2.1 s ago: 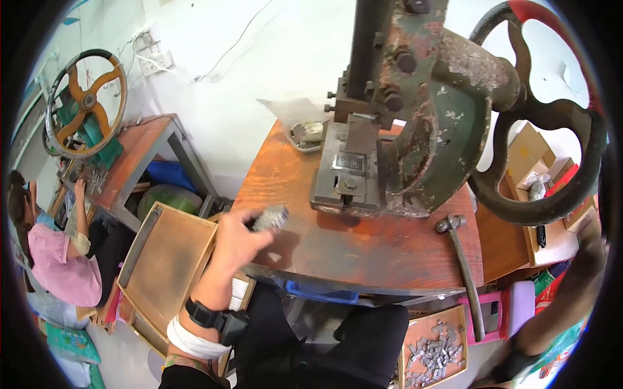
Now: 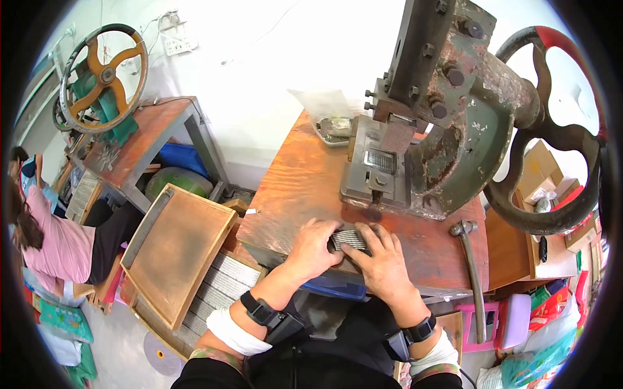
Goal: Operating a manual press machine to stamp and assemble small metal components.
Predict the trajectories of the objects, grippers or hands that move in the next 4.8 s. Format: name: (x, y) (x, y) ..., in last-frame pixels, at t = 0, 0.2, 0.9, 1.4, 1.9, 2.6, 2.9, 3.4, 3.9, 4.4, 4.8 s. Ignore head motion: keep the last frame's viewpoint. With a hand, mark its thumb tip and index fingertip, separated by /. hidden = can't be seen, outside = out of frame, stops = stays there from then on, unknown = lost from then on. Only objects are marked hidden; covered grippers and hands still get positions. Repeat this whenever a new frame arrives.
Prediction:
stack of metal watch band links: (349, 240) (345, 242) (370, 239) (200, 256) (182, 252) (197, 243) (183, 256) (189, 246) (183, 251) stops
left hand: (337, 251)/(338, 225) (340, 253)/(341, 231) (362, 253)/(356, 237) (209, 259)/(202, 253) (183, 254)/(176, 254) (194, 252)/(187, 251) (190, 256)/(194, 256) (180, 252)/(184, 250) (180, 198)/(179, 192) (180, 196)/(177, 194) (176, 196)/(173, 194)
right hand: (362, 261)/(345, 245) (365, 260)/(359, 242) (380, 249)/(382, 221) (380, 248)/(383, 232) (240, 278)/(237, 272) (199, 240)/(200, 238) (189, 258)/(196, 246) (193, 253)/(191, 238) (187, 255)/(183, 243) (186, 254)/(183, 245) (185, 255)/(184, 249)

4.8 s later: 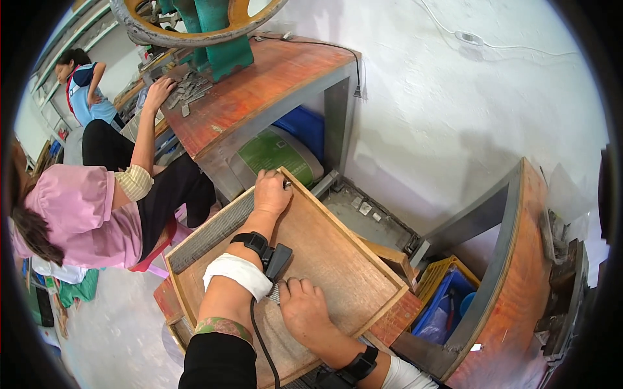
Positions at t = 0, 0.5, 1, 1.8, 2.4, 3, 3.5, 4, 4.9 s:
stack of metal watch band links: (276, 292) (277, 292) (274, 291) (275, 290) (292, 283) (293, 283) (298, 285) (302, 284) (290, 298)
right hand: (286, 302)/(285, 289) (287, 301)/(286, 286) (285, 303)/(283, 285) (285, 301)/(285, 291) (303, 293)/(300, 277) (299, 294)/(300, 272) (309, 282)/(311, 268) (312, 284)/(313, 273) (303, 223)/(306, 210)

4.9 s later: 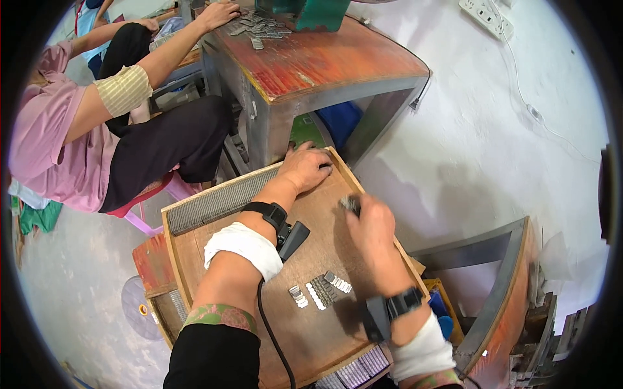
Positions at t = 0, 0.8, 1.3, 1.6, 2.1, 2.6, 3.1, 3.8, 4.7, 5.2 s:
small bunch of metal watch band links: (350, 204) (341, 169) (335, 167) stops
left hand: (325, 171)/(325, 164) (328, 171)/(332, 156) (331, 173)/(330, 156) (329, 174)/(327, 158) (329, 177)/(332, 158) (327, 178)/(327, 159) (337, 175)/(332, 156) (330, 176)/(326, 161) (330, 176)/(330, 159) (271, 232)/(271, 210)
right hand: (343, 213)/(349, 200) (346, 182)/(348, 171) (344, 177)/(349, 174) (342, 171)/(343, 170) (347, 176)/(348, 169) (344, 172)/(346, 165) (354, 169)/(357, 158) (343, 173)/(337, 164) (349, 178)/(349, 162) (339, 261)/(339, 249)

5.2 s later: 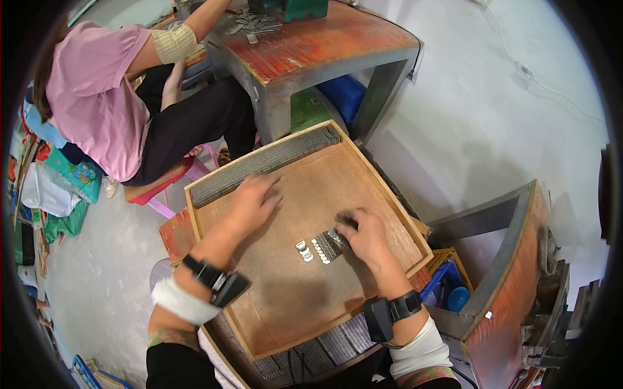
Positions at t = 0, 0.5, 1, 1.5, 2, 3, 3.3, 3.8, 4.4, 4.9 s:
stack of metal watch band links: (327, 247) (327, 247) (327, 247) (327, 247) (327, 247) (327, 247) (327, 247) (327, 247) (324, 241) (329, 231)
silver watch band strip: (338, 236) (340, 238) (353, 177) (334, 132) hidden hidden hidden hidden hidden hidden
left hand: (277, 199)/(276, 179) (296, 234)/(306, 220) (326, 153)/(328, 134) (327, 155)/(329, 136) (326, 157)/(328, 140) (329, 149)/(328, 131) (335, 151)/(333, 133) (315, 173)/(317, 154) (303, 251)/(303, 239) (309, 260)/(306, 252)
right hand: (342, 223)/(341, 212) (350, 241)/(347, 232) (352, 174)/(355, 171) (337, 131)/(343, 130) (340, 132)/(343, 130) (349, 137)/(344, 132) (355, 145)/(352, 137) (358, 224)/(355, 213) (326, 252)/(333, 235) (337, 236)/(338, 226)

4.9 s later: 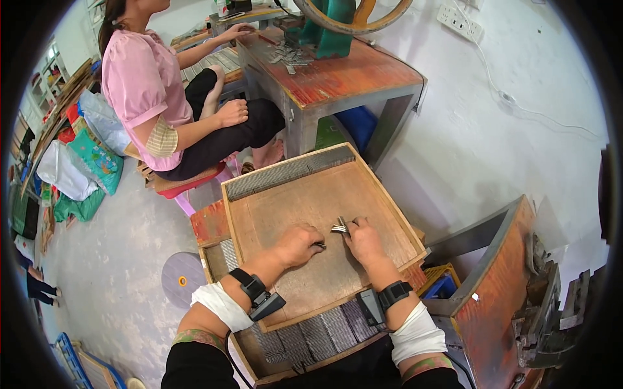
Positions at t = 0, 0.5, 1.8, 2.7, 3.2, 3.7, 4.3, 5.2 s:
stack of metal watch band links: (341, 228) (331, 240) (256, 231) (240, 207) (239, 209) (242, 209) (236, 211) (233, 209)
left hand: (322, 251)/(320, 244) (331, 244)/(333, 220) (254, 236)/(257, 226) (232, 209)/(230, 202) (234, 201)/(228, 195) (243, 203)/(231, 192) (240, 220)/(238, 199) (237, 238)/(219, 216)
right hand: (346, 235)/(348, 227) (334, 244)/(332, 232) (262, 239)/(268, 231) (242, 217)/(245, 202) (242, 219)/(244, 205) (247, 220)/(246, 200) (292, 263)/(288, 248) (401, 367)/(403, 358)

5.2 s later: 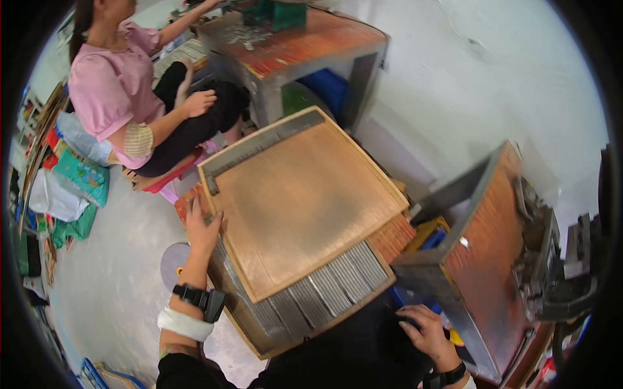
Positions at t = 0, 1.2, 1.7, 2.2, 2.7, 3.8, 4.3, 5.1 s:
left hand: (220, 213)/(200, 195) (246, 297)/(234, 285) (220, 238)/(212, 222) (225, 229)/(219, 214) (211, 227)/(212, 218) (225, 226)/(225, 220) (227, 238)/(226, 221) (222, 244)/(224, 224)
right hand: (399, 325)/(399, 315) (439, 341)/(437, 332) (438, 347)/(437, 338) (424, 344)/(421, 335) (417, 346)/(414, 336) (401, 344)/(400, 335) stops

